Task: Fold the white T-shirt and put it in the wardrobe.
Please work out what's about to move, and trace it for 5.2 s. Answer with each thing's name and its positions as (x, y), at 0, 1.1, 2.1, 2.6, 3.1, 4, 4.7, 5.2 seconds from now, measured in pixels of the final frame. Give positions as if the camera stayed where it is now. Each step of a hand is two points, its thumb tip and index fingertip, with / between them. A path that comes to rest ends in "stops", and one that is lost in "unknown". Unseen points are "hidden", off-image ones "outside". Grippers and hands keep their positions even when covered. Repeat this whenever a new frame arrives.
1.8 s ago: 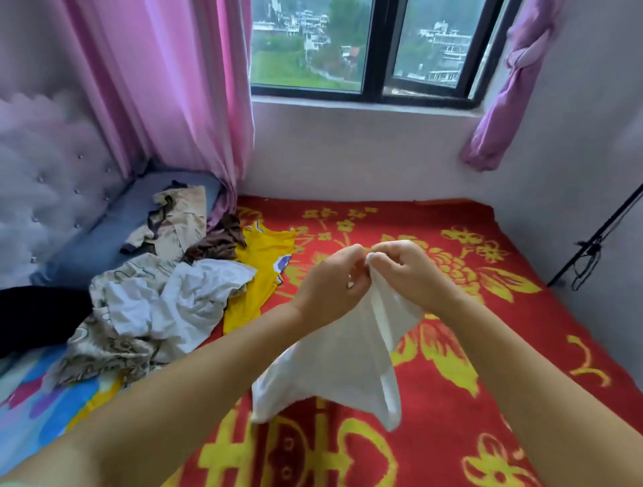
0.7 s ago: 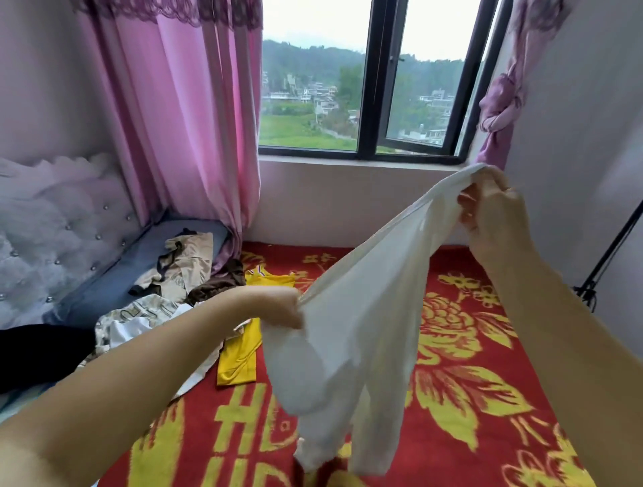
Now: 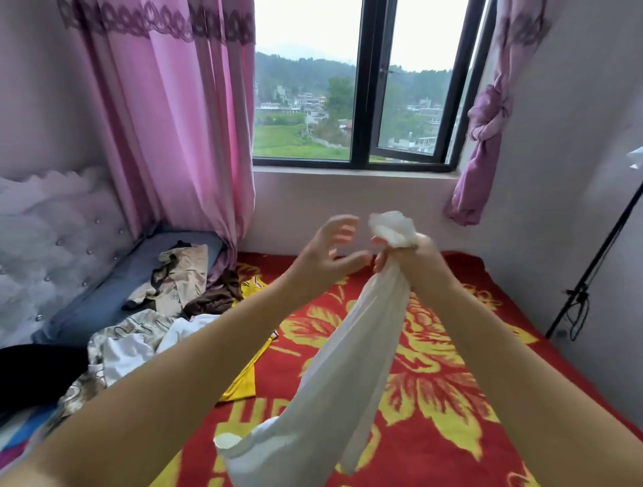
white T-shirt: (337, 377) (395, 324) (379, 353) (325, 401) (292, 380) (354, 344) (390, 398) (367, 244)
left hand: (373, 260)/(363, 231) (377, 340)/(377, 342) (299, 336)/(283, 334) (355, 300)/(361, 278) (314, 287)/(312, 309) (274, 259)/(266, 270) (282, 326)/(266, 316) (281, 150)/(288, 155)
right hand: (385, 244)/(376, 248) (418, 190)/(399, 183) (448, 224)/(442, 244) (336, 314)/(336, 317) (353, 277)/(349, 269) (423, 215)/(420, 228) (475, 328)/(486, 333) (504, 139)/(494, 147)

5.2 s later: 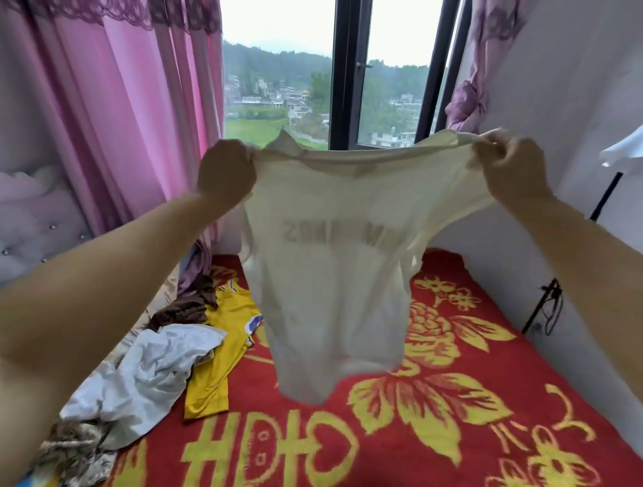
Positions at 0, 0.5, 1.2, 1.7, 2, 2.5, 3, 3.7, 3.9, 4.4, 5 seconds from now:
white T-shirt: (337, 256) (341, 396) outside (347, 449) (343, 458) (315, 468) (299, 470) (328, 457) (351, 438) (376, 453) (380, 455)
left hand: (237, 152)/(248, 158) (255, 453)/(282, 460) outside (299, 418)/(296, 393) outside outside outside outside/(286, 479) (369, 486)/(367, 479) outside outside
right hand: (480, 141)/(470, 150) (443, 432)/(444, 445) outside (387, 420)/(384, 403) outside/(403, 485) (279, 417)/(277, 408) (263, 397)/(267, 398) (295, 383)/(290, 382) (359, 372)/(353, 369) outside outside

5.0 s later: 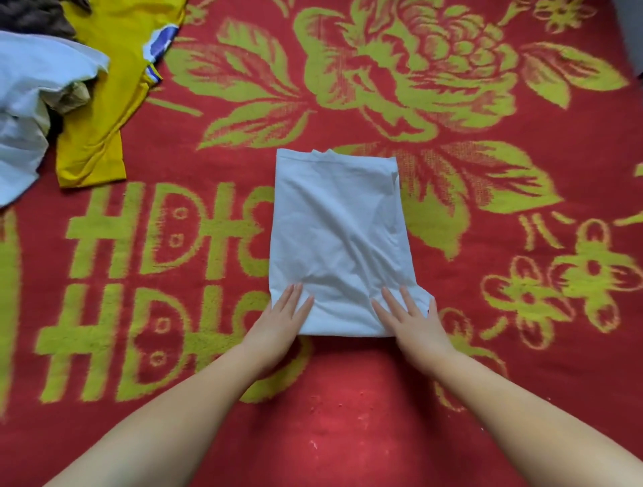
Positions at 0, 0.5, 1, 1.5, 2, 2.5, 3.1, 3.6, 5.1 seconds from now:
white T-shirt: (342, 246) (333, 279) (330, 228) (330, 228) (330, 228) (330, 224) (246, 344) outside outside
left hand: (278, 320)/(311, 286) (260, 326)/(273, 340) (326, 245)/(320, 217) (297, 227)/(286, 198) (288, 230)/(272, 201) (291, 257)/(311, 232) (185, 373)/(212, 313) outside unknown
right hand: (411, 340)/(377, 295) (417, 317)/(404, 332) (333, 245)/(331, 218) (369, 212)/(378, 189) (365, 238)/(360, 206) (366, 262)/(341, 229) (312, 321)/(265, 303) outside outside

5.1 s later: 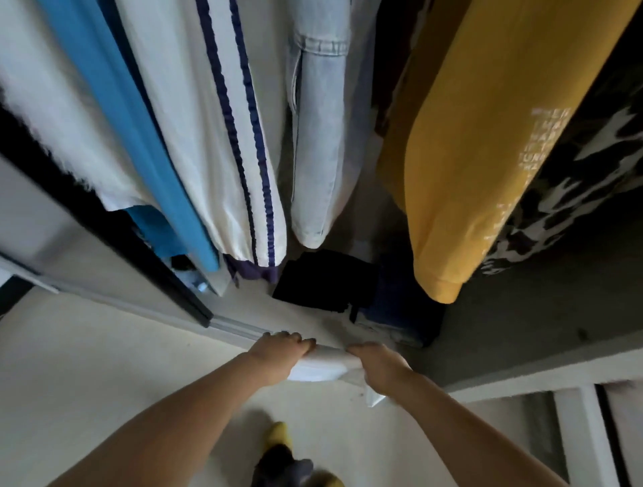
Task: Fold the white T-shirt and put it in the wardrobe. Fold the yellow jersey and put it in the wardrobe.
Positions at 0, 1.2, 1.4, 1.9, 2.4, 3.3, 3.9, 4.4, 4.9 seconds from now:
white T-shirt: (323, 363) (343, 274) (343, 274) (343, 274) (343, 274) hidden hidden hidden hidden
left hand: (283, 350)/(313, 332) (322, 304)/(329, 284) (328, 323)/(334, 298) (327, 368)/(333, 327) (448, 430)/(465, 378) unknown
right hand: (368, 363)/(343, 341) (354, 308)/(351, 286) (349, 326)/(346, 301) (367, 386)/(359, 348) outside/(533, 457) unknown

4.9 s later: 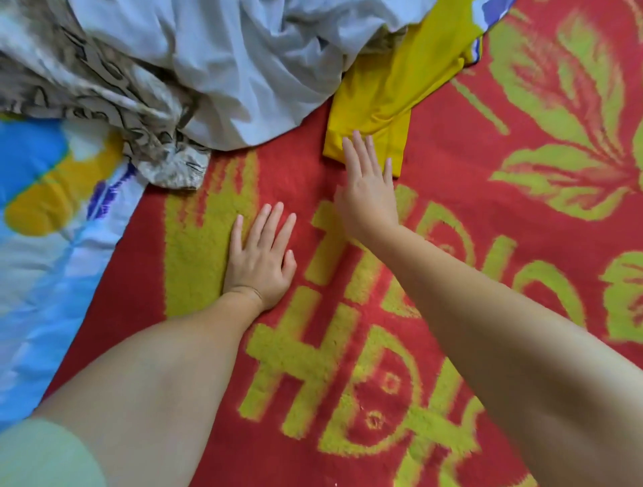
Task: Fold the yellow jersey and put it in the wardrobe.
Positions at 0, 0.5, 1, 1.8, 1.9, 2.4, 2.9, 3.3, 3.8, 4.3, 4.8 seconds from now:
yellow basketball jersey: (417, 70) (430, 56) (396, 337) outside outside hidden hidden hidden hidden hidden hidden
left hand: (288, 250)/(289, 214) (286, 250)/(286, 212) (341, 316)/(319, 295) outside outside unknown
right hand: (347, 182)/(347, 136) (373, 157)/(371, 164) (344, 479)/outside outside unknown

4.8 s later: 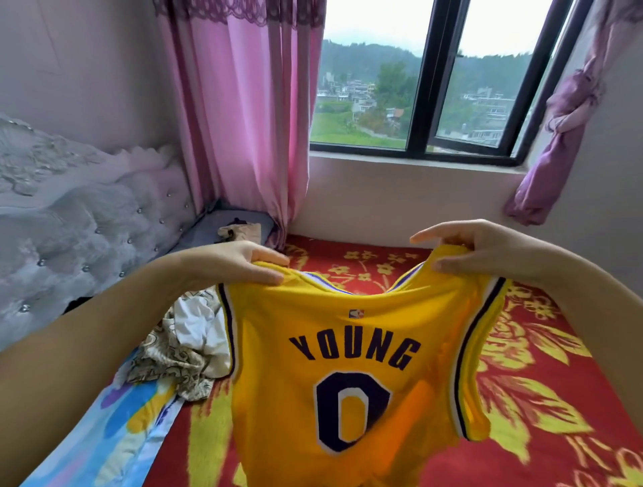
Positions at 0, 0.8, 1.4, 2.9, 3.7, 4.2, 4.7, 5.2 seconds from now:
yellow basketball jersey: (357, 377) (356, 240) (350, 373) (354, 402) (349, 467) (309, 462) (361, 442) (405, 459)
left hand: (289, 281)/(295, 269) (287, 103)/(292, 119) (272, 439)/(274, 445) (273, 433)/(268, 437) outside outside outside/(355, 464) outside
right hand: (429, 263)/(408, 243) (493, 121)/(487, 117) (435, 424)/(415, 427) (441, 470)/(450, 469) (345, 415)/(345, 413) (271, 395)/(287, 386) (357, 374)/(355, 376) (438, 474)/(433, 448)

